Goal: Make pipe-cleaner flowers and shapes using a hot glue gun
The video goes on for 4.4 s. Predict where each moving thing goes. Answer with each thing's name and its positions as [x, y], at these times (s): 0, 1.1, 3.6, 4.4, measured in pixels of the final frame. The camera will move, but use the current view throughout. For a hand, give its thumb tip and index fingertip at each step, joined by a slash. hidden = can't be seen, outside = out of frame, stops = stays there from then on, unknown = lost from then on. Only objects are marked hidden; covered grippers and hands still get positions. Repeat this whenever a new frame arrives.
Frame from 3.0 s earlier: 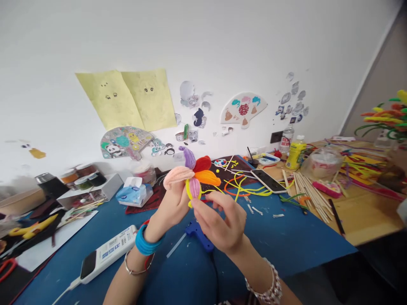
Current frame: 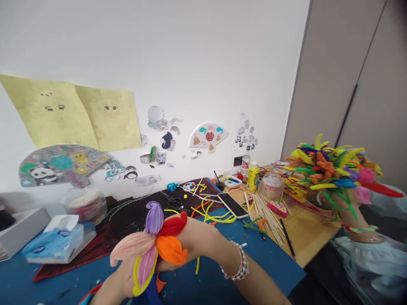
multicolored pipe-cleaner flower on a wooden stick: [153, 242] [156, 233] [143, 219] [142, 207]
left hand: [164, 212]/[162, 201] [163, 241]/[163, 224] [137, 231]/[145, 212] [138, 212]/[147, 209]
right hand: [154, 263]/[157, 256] [158, 261]/[158, 248] [166, 202]/[163, 209] [143, 228]/[144, 207]

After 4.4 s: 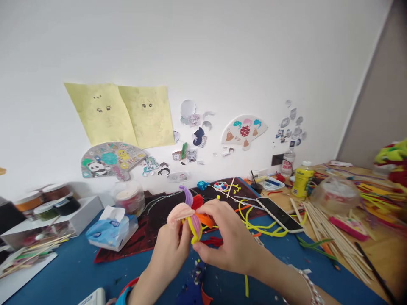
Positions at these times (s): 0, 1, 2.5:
multicolored pipe-cleaner flower on a wooden stick: [192, 215] [202, 232] [211, 263]
left hand: [188, 219]/[195, 216] [197, 245]/[207, 244] [201, 271]/[204, 247]

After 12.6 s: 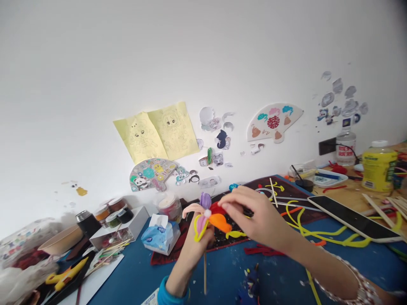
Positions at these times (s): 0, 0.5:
right hand: [226, 205]/[220, 210] [204, 243]/[207, 256]

